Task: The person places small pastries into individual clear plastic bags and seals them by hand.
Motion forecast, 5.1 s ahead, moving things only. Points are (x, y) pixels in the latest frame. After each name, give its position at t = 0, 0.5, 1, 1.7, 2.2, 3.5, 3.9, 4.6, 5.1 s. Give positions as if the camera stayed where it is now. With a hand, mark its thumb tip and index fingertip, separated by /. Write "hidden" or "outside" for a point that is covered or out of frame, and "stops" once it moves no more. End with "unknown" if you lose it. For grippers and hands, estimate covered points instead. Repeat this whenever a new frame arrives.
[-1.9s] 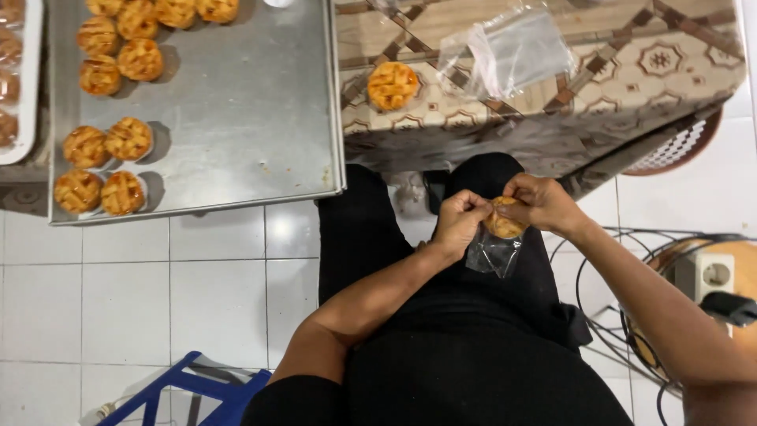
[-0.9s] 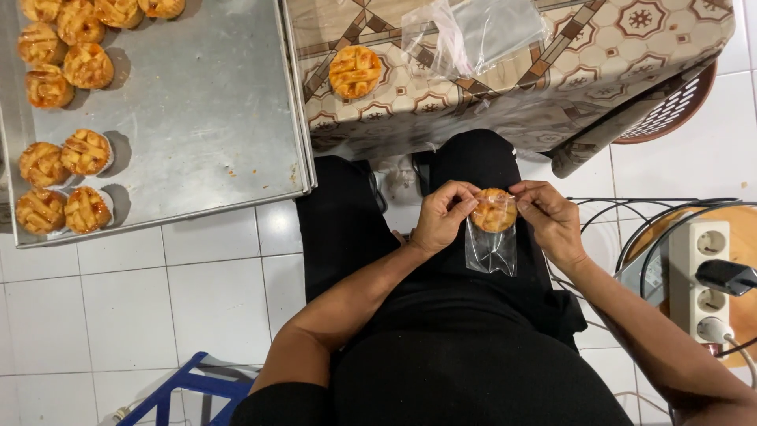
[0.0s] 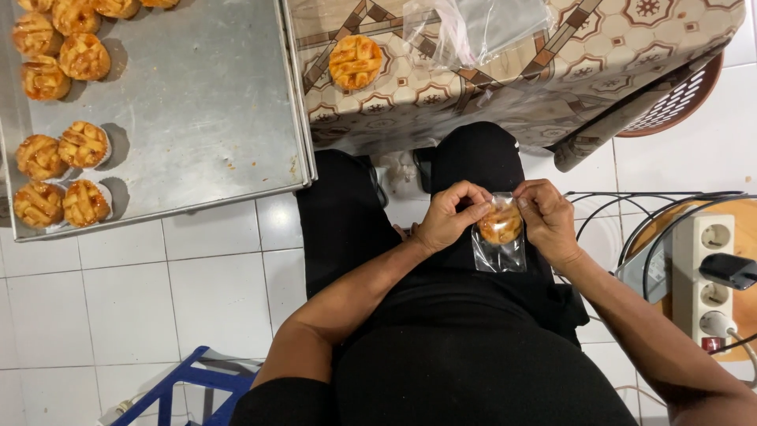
small lattice-top pastry: (499, 222) (508, 233) (493, 225) outside outside stops
small clear plastic bag: (499, 234) (509, 239) (491, 221) outside outside stops
pack of clear plastic bags: (479, 26) (479, 26) (479, 26) (479, 26) (479, 26) (505, 23) (502, 21) (505, 18) (488, 18)
left hand: (489, 205)/(482, 210) (499, 208)/(485, 217) (470, 183)/(466, 196) (242, 198)/(242, 194) (261, 193)/(256, 182) (484, 60)/(480, 37) (491, 52)/(477, 31) (484, 33)/(484, 44) (457, 11)/(448, 27)
right hand: (520, 196)/(522, 205) (525, 194)/(525, 201) (496, 213)/(484, 185) outside outside outside outside outside outside

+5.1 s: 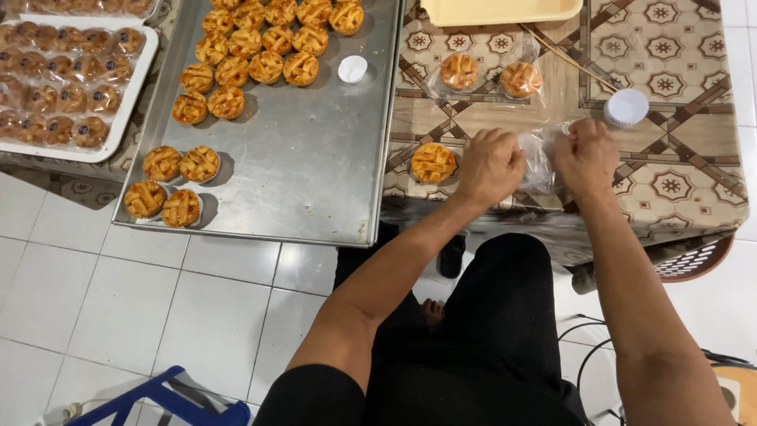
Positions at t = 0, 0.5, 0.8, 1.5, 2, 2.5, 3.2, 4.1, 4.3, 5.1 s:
small clear plastic bag: hidden (499, 162) (488, 175) (470, 198) (475, 211) (460, 227) (396, 216) (393, 215) (405, 209) (384, 218)
pack of clear plastic bags: (539, 157) (546, 165) (567, 156) stops
left hand: (521, 153)/(511, 161) (487, 130)/(470, 146) (467, 167)/(469, 165) (470, 225)/(461, 204) (461, 226)/(433, 245) (446, 230)/(431, 240) (364, 190)/(369, 158) (368, 187)/(377, 159) (383, 186)/(392, 164) (369, 205)/(353, 168)
right hand: (562, 135)/(569, 130) (544, 149)/(547, 107) (508, 169)/(511, 165) (504, 194)/(506, 184) (520, 227)/(520, 223) (465, 243)/(452, 237) (393, 266)/(373, 238) (387, 272)/(380, 215) (398, 247)/(382, 211) (375, 257)/(357, 224)

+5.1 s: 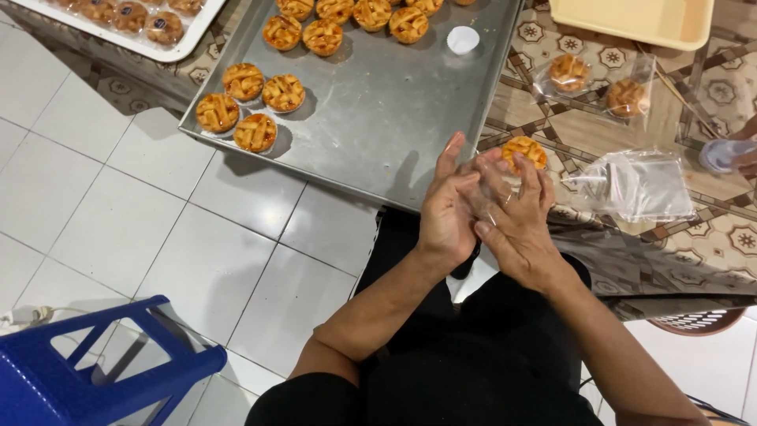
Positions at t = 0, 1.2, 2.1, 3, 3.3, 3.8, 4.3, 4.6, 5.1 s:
small clear plastic bag: (487, 193) (273, 195) (279, 181) (503, 155) (527, 157) (553, 145) hidden hidden hidden
small lattice-top pastry: (283, 92) (283, 92) (313, 87) (544, 229) (575, 226) (590, 222) (677, 198) (654, 163) (636, 181)
left hand: (473, 176)/(457, 135) (221, 173)/(239, 159) (221, 159)/(251, 137) (459, 118)/(509, 88) (507, 134)/(551, 109) (554, 166)/(618, 164) (618, 238)/(606, 161) (580, 205)/(578, 168) (460, 249)/(431, 221)
right hand: (475, 229)/(462, 191) (299, 87)/(320, 86) (315, 94)/(324, 70) (537, 251)/(587, 248) (577, 248)/(612, 253) (603, 241)/(613, 251) (646, 214)/(732, 212) (645, 168)/(699, 155) (632, 191)/(670, 173)

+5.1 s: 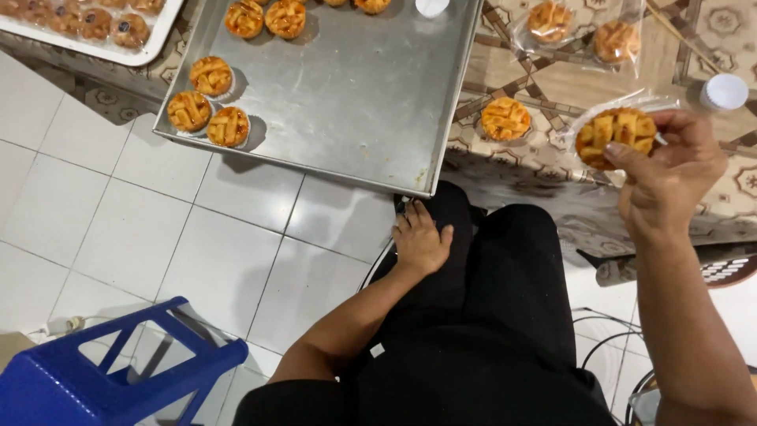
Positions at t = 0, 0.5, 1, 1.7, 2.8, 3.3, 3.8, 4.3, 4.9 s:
small clear plastic bag: hidden (408, 246) (447, 208) (500, 187) (487, 157) (502, 170) (501, 184) (511, 189) (506, 196)
small lattice-top pastry: (615, 138) (561, 148) (570, 124) stops
left hand: (450, 228)/(419, 202) (404, 242)/(407, 244) (433, 182)/(456, 184) (503, 159)/(479, 192) (494, 174)/(499, 205) (496, 183)/(508, 190) (501, 177)/(501, 169) (498, 171)/(498, 162) (499, 180)/(502, 178)
right hand: (613, 149)/(651, 126) (558, 151)/(578, 133) (569, 128)/(588, 94) (510, 208)/(533, 174) (492, 213)/(497, 179) (499, 201)/(506, 169) (520, 195)/(511, 188) (529, 191)/(527, 176) (511, 197)/(505, 203)

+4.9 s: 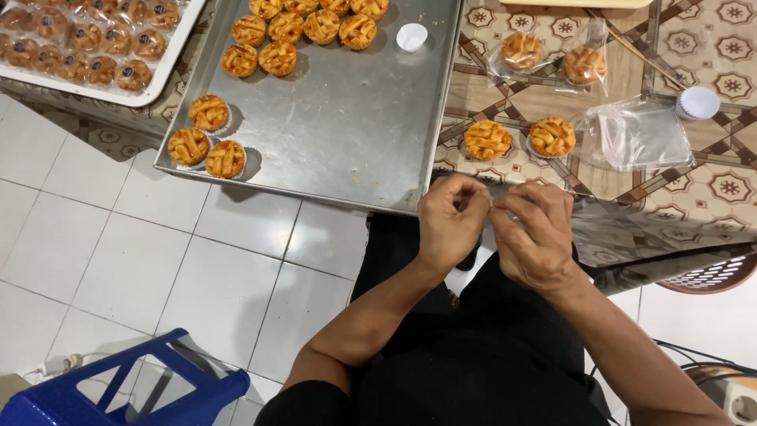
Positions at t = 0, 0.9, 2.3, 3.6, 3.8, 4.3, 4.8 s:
small clear plastic bag: (491, 209) (492, 229) (477, 213) (413, 204) (411, 201) (409, 196) (420, 186)
left hand: (484, 195)/(487, 193) (479, 200)/(477, 210) (460, 184)/(467, 143) (390, 162)/(400, 152) (386, 159)/(399, 149) (378, 154)/(393, 147) (389, 143)/(397, 134)
right hand: (494, 210)/(489, 217) (509, 217)/(500, 228) (477, 241)/(472, 210) (519, 118)/(526, 109) (483, 133)/(507, 134) (478, 143)/(484, 126) (498, 148)/(508, 122)

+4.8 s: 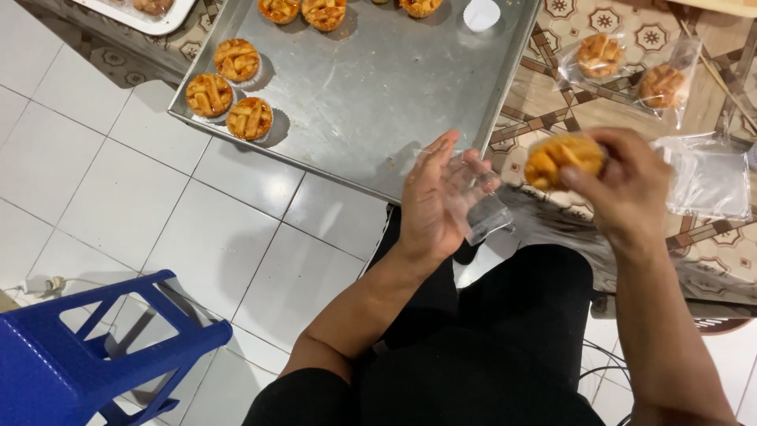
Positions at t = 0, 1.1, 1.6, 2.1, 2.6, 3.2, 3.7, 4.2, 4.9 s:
small clear plastic bag: (470, 196) (545, 234) (599, 217) (566, 239) (564, 280) (594, 285) (569, 311) (550, 324) (544, 338)
small lattice-top pastry: (563, 162) (570, 270) (629, 241) (603, 241) (582, 250) (615, 256) (581, 287) (563, 302) (555, 319)
left hand: (448, 145)/(454, 132) (538, 174)/(556, 131) (557, 210)/(566, 140) (559, 240)/(547, 175) (583, 268)/(582, 214) (581, 253)/(588, 217) (564, 272)/(564, 265) (555, 298)/(560, 295) (554, 302)/(542, 302)
right hand: (562, 170)/(581, 143) (573, 310)/(603, 306) (628, 253)/(672, 245) (617, 248)/(622, 218) (624, 242)/(597, 209) (643, 267)/(646, 264) (603, 290)/(602, 291) (580, 303)/(578, 303) (575, 314)/(575, 323)

